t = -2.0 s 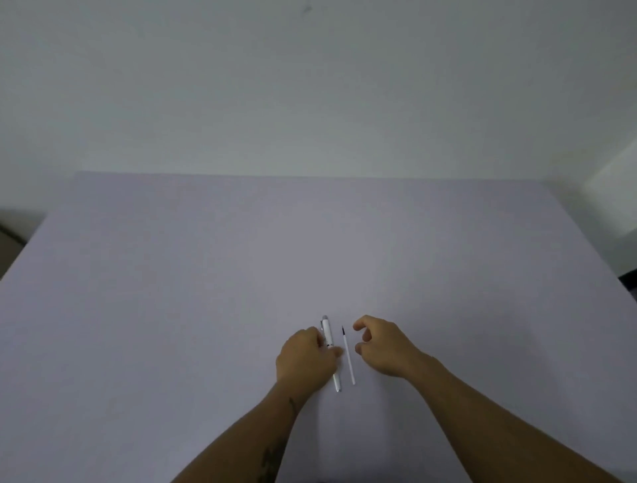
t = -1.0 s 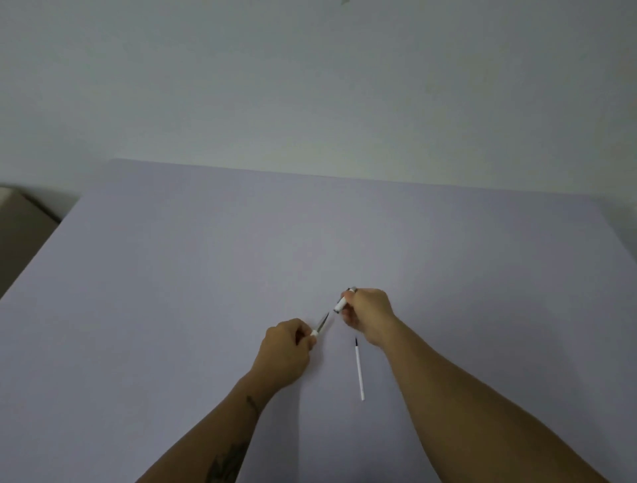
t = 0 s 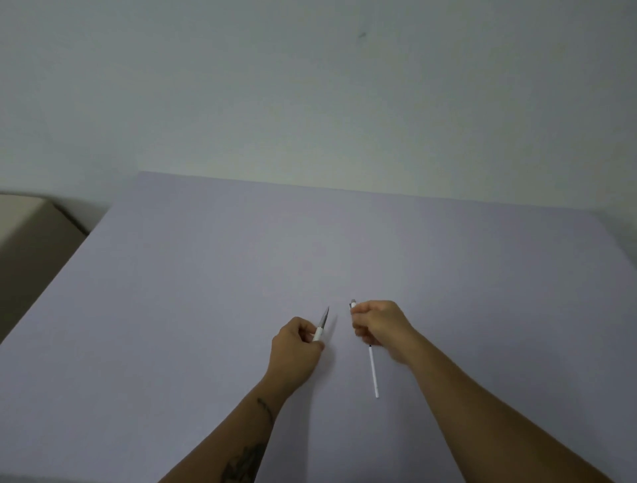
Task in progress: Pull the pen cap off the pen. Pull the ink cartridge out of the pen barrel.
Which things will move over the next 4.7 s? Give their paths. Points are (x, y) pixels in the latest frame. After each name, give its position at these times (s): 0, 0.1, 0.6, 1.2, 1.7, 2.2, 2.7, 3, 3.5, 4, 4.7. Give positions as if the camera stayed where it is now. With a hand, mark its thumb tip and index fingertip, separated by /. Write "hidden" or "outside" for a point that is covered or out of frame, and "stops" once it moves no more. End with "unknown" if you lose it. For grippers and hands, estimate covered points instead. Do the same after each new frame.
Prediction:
white pen barrel: (317, 337) (323, 339) (343, 349) (352, 372) (344, 393) (336, 381) (337, 383) (338, 388) (337, 390) (333, 390) (332, 397)
silver pen tip section: (324, 318) (332, 320) (356, 336) (367, 355) (368, 352) (358, 341) (360, 348) (364, 348) (361, 348) (358, 349) (359, 355)
left hand: (319, 344)/(317, 336) (324, 347)/(321, 339) (343, 352)/(344, 351) (347, 369)/(356, 375) (349, 378)/(357, 376) (343, 365)/(350, 364) (347, 368)/(353, 367) (347, 372)/(354, 372) (345, 373)/(352, 373) (341, 372)/(348, 374) (341, 380)/(348, 380)
right hand: (356, 321)/(350, 317) (345, 329)/(341, 330) (362, 324)/(360, 339) (374, 351)/(362, 351) (371, 347)/(357, 346) (361, 335)/(349, 339) (360, 336)/(353, 342) (364, 344)/(354, 341) (368, 347)/(354, 345) (362, 342)/(352, 345) (367, 352)/(350, 353)

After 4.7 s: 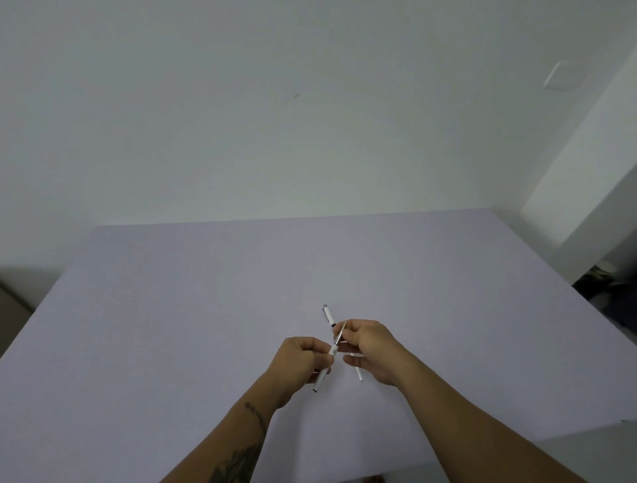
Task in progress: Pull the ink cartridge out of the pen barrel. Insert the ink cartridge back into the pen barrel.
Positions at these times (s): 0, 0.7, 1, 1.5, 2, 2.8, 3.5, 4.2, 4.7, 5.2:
white pen barrel: (324, 371) (323, 364) (325, 361) (325, 357) (323, 359) (323, 353) (321, 348) (324, 346) (312, 344) (285, 358)
silver pen tip section: (339, 335) (338, 329) (338, 328) (338, 325) (337, 327) (341, 321) (346, 311) (357, 301) (353, 317) (321, 330)
clear ink cartridge with dark ink: hidden hidden hidden hidden hidden hidden (338, 321) (336, 316) (315, 311) (288, 333)
left hand: (329, 359)/(334, 356) (328, 351)/(334, 348) (329, 348)/(335, 345) (329, 348)/(335, 345) (327, 349)/(333, 347) (328, 341)/(337, 342) (326, 334)/(337, 338) (328, 343)/(333, 337) (311, 338)/(317, 322) (286, 359)/(286, 346)
right hand: (346, 332)/(332, 336) (343, 326)/(330, 328) (339, 320)/(333, 328) (336, 323)/(334, 328) (339, 323)/(334, 327) (345, 320)/(334, 320) (350, 311)/(340, 311) (361, 298)/(355, 300) (359, 324)/(348, 326) (323, 334)/(329, 310)

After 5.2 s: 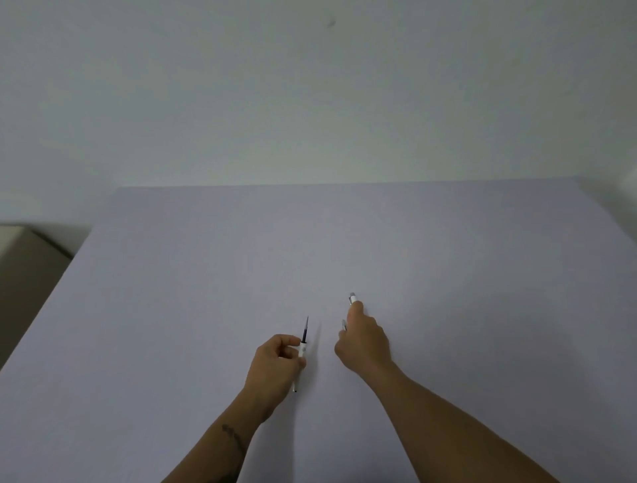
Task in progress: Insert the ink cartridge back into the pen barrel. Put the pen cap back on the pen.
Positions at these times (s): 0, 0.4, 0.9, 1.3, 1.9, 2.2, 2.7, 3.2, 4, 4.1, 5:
white pen barrel: (301, 359) (296, 362) (330, 358) (339, 358) (341, 370) (342, 365) (330, 373) (309, 377) (319, 372) (317, 373) (288, 373)
white ink cartridge: (381, 362) (381, 362) (381, 362) (381, 362) (381, 362) (381, 362) (376, 345) (364, 333) (335, 343) (334, 345) (296, 335)
clear ink cartridge with dark ink: (306, 332) (301, 335) (337, 345) (371, 330) (399, 366) (398, 359) (396, 348) stops
left hand: (301, 360)/(302, 345) (294, 369)/(302, 355) (328, 366)/(332, 362) (333, 369)/(341, 369) (344, 364)/(350, 361) (345, 357)/(349, 353) (334, 368)/(339, 362) (309, 379)/(318, 375) (319, 373)/(328, 370) (320, 371)/(328, 369) (292, 366)/(294, 363)
right hand: (347, 331)/(356, 302) (349, 325)/(357, 317) (339, 343)/(333, 346) (383, 325)/(374, 330) (403, 351)/(401, 352) (399, 343)/(397, 343) (375, 355)/(382, 354) (360, 348)/(365, 358) (342, 336)/(337, 342) (338, 340)/(333, 345) (340, 328)/(347, 330)

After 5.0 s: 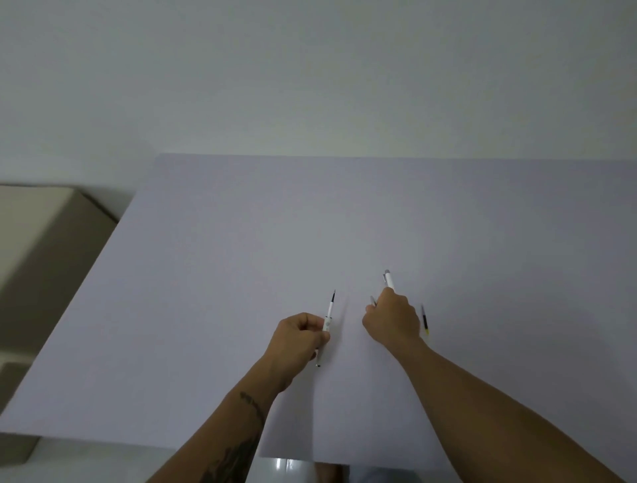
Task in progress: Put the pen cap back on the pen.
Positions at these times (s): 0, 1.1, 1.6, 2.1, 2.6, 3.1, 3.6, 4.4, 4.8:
white pen barrel: (322, 342) (346, 352) (363, 335) (383, 347) (420, 363) (509, 400) (515, 407) (404, 352) (396, 355)
silver pen tip section: (373, 301) (383, 293) (380, 313) (396, 336) (454, 335) (540, 368) (539, 370) (432, 318) (421, 316)
white ink cartridge: (330, 307) (364, 317) hidden hidden hidden hidden hidden hidden hidden
left hand: (327, 336)/(329, 332) (350, 347)/(357, 344) (358, 338)/(370, 338) (376, 349)/(389, 354) (427, 357)/(442, 360) (517, 393)/(532, 393) (525, 401)/(536, 396) (412, 347)/(423, 342) (401, 350)/(411, 345)
right hand: (373, 304)/(381, 307) (386, 296)/(378, 298) (386, 316)/(378, 318) (400, 329)/(403, 337) (468, 337)/(459, 333) (547, 348)/(565, 378) (547, 360)/(543, 365) (436, 310)/(432, 319) (422, 319)/(411, 319)

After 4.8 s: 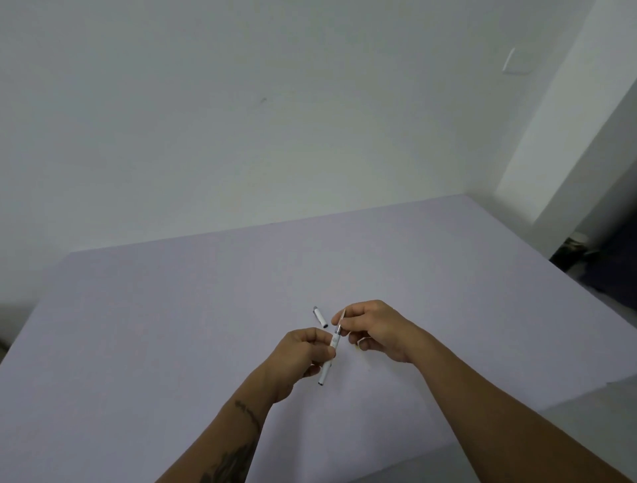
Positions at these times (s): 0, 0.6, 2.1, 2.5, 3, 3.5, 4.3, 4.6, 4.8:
white pen barrel: (328, 361) (318, 355) (313, 353) (307, 355) (310, 358) stops
silver pen tip section: (339, 323) (328, 318) (322, 320) (319, 320) (323, 326) (324, 321) stops
left hand: (332, 355)/(337, 347) (322, 347)/(324, 342) (316, 346)/(319, 341) (312, 348)/(315, 343) (315, 352)/(318, 347) (314, 347)/(318, 343) stops
right hand: (340, 324)/(333, 327) (332, 316)/(323, 316) (310, 311)/(327, 319) (315, 314)/(316, 320) (311, 313)/(329, 322) (321, 316)/(326, 322) (316, 316)/(330, 325) (318, 314)/(317, 322) (323, 315)/(325, 323)

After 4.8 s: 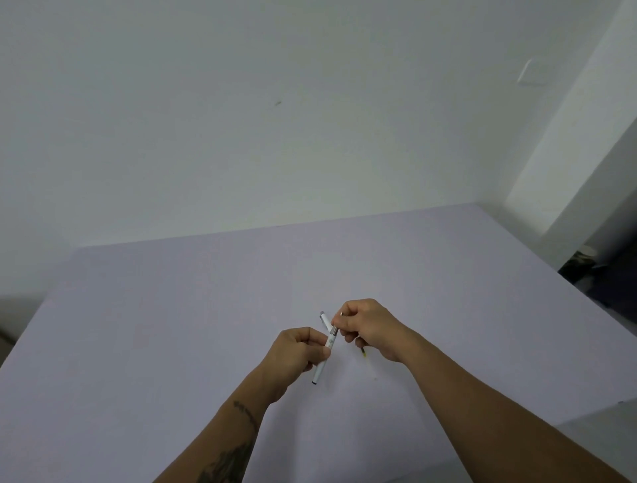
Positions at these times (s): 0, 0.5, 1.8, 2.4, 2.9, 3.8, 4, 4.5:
white pen barrel: (322, 362) (320, 361) (319, 355) (320, 359) (317, 358) (320, 358) (317, 349) (299, 349)
silver pen tip section: (336, 327) (334, 324) (332, 322) (334, 325) (330, 321) (328, 326) (325, 320) (298, 320)
left hand: (327, 352)/(331, 349) (324, 352)/(328, 348) (323, 346)/(328, 342) (324, 350)/(329, 345) (322, 349)/(326, 344) (322, 350)/(327, 346) (318, 342)/(325, 339) (299, 345)/(303, 339)
right hand: (334, 321)/(337, 329) (334, 326)/(326, 327) (329, 320)/(330, 325) (332, 322)/(326, 325) (332, 319)/(321, 322) (325, 324)/(332, 327) (330, 320)/(330, 318) (322, 319)/(324, 310)

